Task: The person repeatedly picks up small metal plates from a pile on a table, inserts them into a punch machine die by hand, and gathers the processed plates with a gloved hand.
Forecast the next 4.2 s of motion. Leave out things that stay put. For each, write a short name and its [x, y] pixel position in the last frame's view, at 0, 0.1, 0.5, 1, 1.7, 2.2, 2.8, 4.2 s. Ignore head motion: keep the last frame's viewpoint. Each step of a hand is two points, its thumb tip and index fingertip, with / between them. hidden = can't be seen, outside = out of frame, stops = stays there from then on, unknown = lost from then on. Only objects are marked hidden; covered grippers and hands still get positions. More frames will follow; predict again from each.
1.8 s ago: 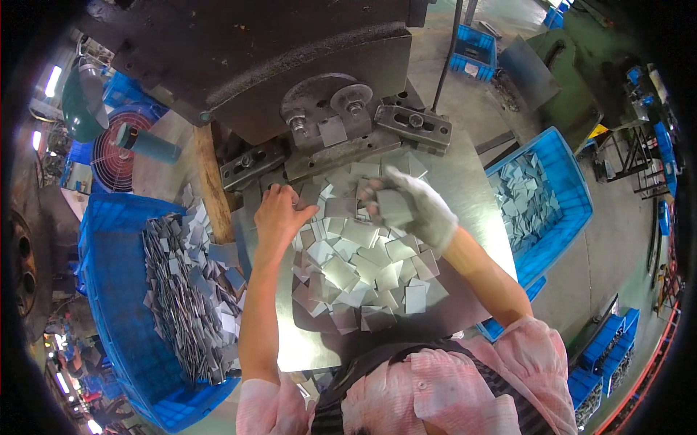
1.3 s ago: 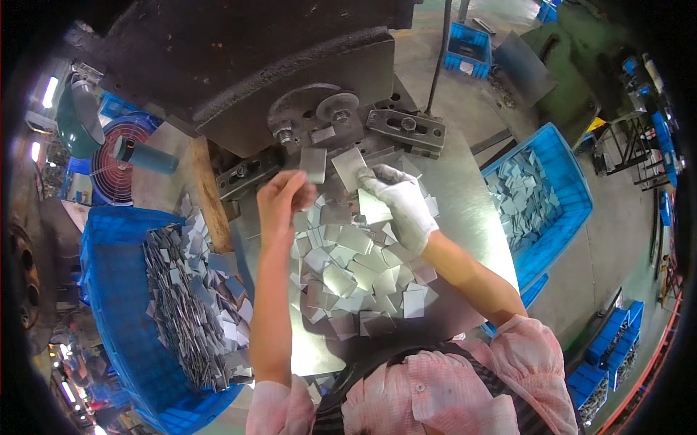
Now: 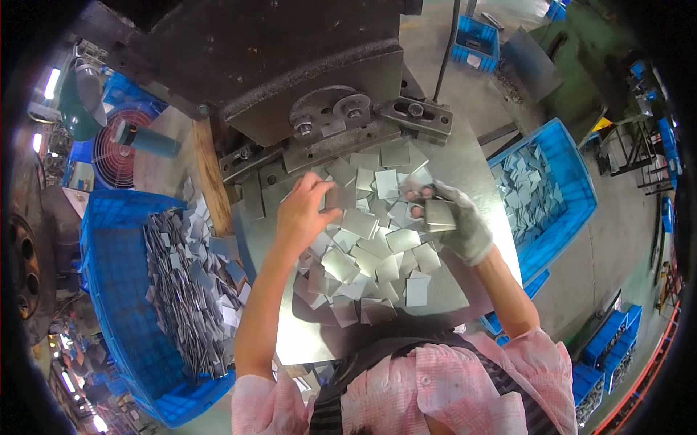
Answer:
stack of metal plates: [440, 215] [414, 195] [373, 168] [434, 224] [424, 207] [379, 167] [419, 228] [507, 207]
small metal plate: [331, 127] [331, 127] [357, 134] hidden hidden hidden hidden hidden
small metal plate: [341, 197] [342, 198] [320, 146] [331, 119] [334, 127] [364, 135] hidden hidden
small metal plate: hidden hidden hidden hidden hidden [320, 172] [334, 122] [506, 176]
left hand: [337, 212]/[331, 185] [334, 210]/[330, 187] [311, 160]/[303, 160] [327, 123]/[314, 131] [348, 234]/[353, 208] [319, 189]/[319, 198] [323, 127]/[329, 132] [338, 232]/[332, 206]
right hand: [441, 185]/[430, 194] [414, 157]/[400, 171] [369, 138]/[357, 136] [439, 197]/[426, 197] [427, 175]/[422, 188] [374, 145]/[368, 138] [417, 200]/[413, 206] [520, 180]/[503, 176]

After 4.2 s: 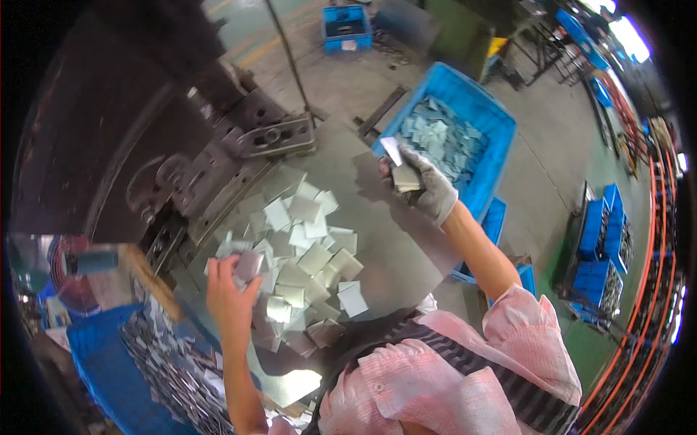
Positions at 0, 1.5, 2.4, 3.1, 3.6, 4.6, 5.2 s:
small metal plate: [249, 265] [210, 182] [318, 193] [341, 220] [232, 197] hidden hidden
small metal plate: hidden [249, 266] [206, 190] [207, 184] [208, 185] hidden hidden
small metal plate: hidden hidden hidden [255, 264] [223, 257] [206, 183] [207, 184]
stack of metal plates: hidden hidden hidden hidden hidden [335, 225] [234, 203]
left hand: [258, 281]/[239, 262] [258, 266]/[242, 276] [203, 198]/[210, 202] [261, 276]/[244, 254] [231, 268]/[230, 270] [246, 252]/[234, 245] [208, 254]/[209, 255]
right hand: [407, 146]/[388, 151] [363, 195]/[343, 197] [318, 171]/[301, 182] [339, 191]/[321, 203] [217, 177]/[218, 183] [334, 192]/[319, 198] [215, 180]/[218, 181]

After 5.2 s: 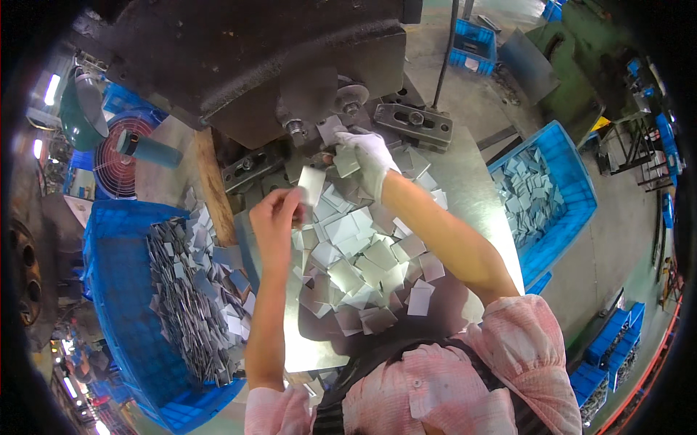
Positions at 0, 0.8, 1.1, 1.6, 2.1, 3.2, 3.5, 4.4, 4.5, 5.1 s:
stack of metal plates: [347, 161] [443, 226] [423, 221] [377, 176] [422, 220] [373, 176] [423, 217] [441, 230] [435, 228] [367, 172]
small metal plate: [311, 185] [331, 136] [331, 136] [357, 137] hidden hidden hidden hidden hidden hidden
small metal plate: hidden hidden hidden [321, 150] [327, 132] [348, 142] hidden hidden hidden hidden
small metal plate: hidden hidden hidden hidden hidden hidden [325, 139] hidden hidden [343, 142]
left hand: [302, 197]/[301, 198] [330, 174]/[323, 180] [338, 237]/[329, 228] [312, 158]/[317, 162] [321, 135]/[329, 143] [334, 234]/[331, 225] [316, 145]/[322, 149] [353, 293]/[350, 256] [351, 280]/[345, 243] [320, 249]/[320, 229]
right hand: [341, 130]/[338, 133] [444, 193]/[432, 202] [425, 191]/[414, 198] [371, 143]/[361, 142] [424, 186]/[413, 193] [367, 143]/[358, 145] [424, 185]/[415, 186] [444, 196]/[431, 202] [438, 194]/[427, 201] [358, 143]/[351, 142]

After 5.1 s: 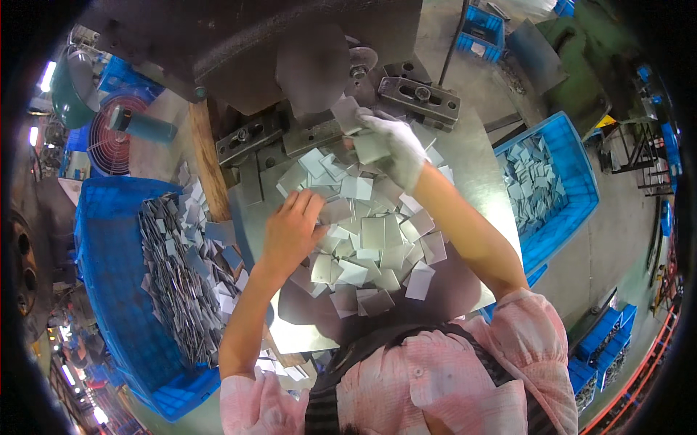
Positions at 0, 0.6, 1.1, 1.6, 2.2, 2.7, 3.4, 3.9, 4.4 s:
stack of metal plates: [371, 147] [420, 207] [411, 204] [412, 184] [419, 185] [436, 197] [363, 145] [424, 206] [432, 198]
small metal plate: hidden [331, 107] [331, 107] [331, 107] [413, 160] hidden hidden hidden hidden
small metal plate: hidden hidden hidden hidden hidden hidden [324, 168] [331, 103] [334, 101]
left hand: [319, 225]/[320, 204] [322, 115]/[325, 117] [315, 115]/[320, 126] [325, 228]/[320, 206] [323, 116]/[327, 121] [331, 162]/[323, 158] [316, 184]/[313, 173] [324, 107]/[312, 115] [333, 219]/[317, 211]
right hand: [363, 116]/[356, 115] [421, 167]/[410, 174] [413, 167]/[401, 175] [413, 148]/[402, 154] [423, 146]/[409, 144] [443, 161]/[438, 177] [356, 110]/[350, 113] [428, 174]/[421, 176] [439, 163]/[435, 177]

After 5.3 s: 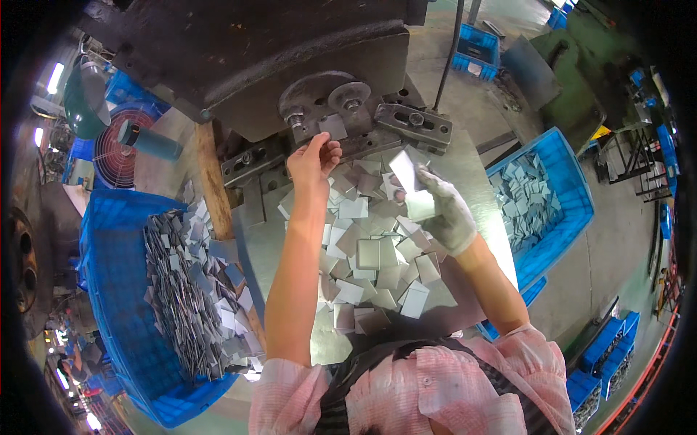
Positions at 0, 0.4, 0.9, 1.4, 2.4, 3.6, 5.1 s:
stack of metal plates: [420, 206] [432, 219] [376, 183] [469, 188] hidden hidden hidden
small metal plate: [332, 128] [332, 130] [332, 130] [460, 149] hidden hidden hidden
small metal plate: hidden hidden hidden hidden [323, 137] [330, 131] [426, 234]
left hand: [326, 134]/[327, 139] [303, 173]/[302, 181] [324, 212]/[315, 191] [306, 213]/[315, 190] [315, 143]/[316, 148] [349, 200]/[341, 180] [325, 136]/[329, 140]
right hand: [420, 190]/[412, 173] [438, 177]/[431, 191] [374, 140]/[362, 153] [477, 153]/[458, 151] [377, 226]/[384, 192] [418, 182]/[412, 176] [431, 212]/[416, 208]

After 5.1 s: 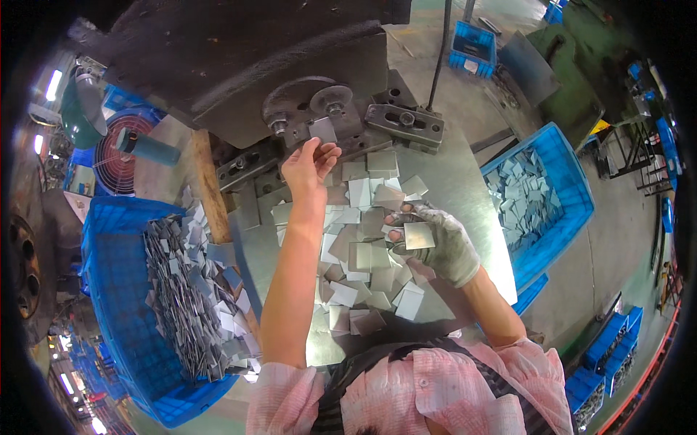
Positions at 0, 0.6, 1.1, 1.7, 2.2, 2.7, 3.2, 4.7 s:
small metal plate: [419, 235] [425, 233] [339, 160] hidden hidden hidden hidden hidden
small metal plate: hidden hidden [322, 204] [322, 129] [322, 131] [331, 130] hidden hidden
stack of metal plates: hidden hidden hidden [429, 223] [424, 230] [346, 158] [418, 224] [426, 216]
small metal plate: hidden hidden hidden hidden hidden [306, 160] [324, 130] hidden
left hand: [316, 138]/[320, 142] [333, 214]/[326, 187] [319, 214]/[311, 218] [316, 132]/[323, 139] [326, 216]/[308, 215] [295, 173]/[302, 177] [314, 135]/[319, 143] [312, 139]/[317, 145]
right hand: [423, 212]/[408, 209] [431, 208]/[415, 207] [327, 131]/[323, 133] [430, 199]/[418, 201] [427, 201]/[417, 209] [337, 130]/[333, 130] [417, 203]/[406, 199] [431, 191]/[418, 190]

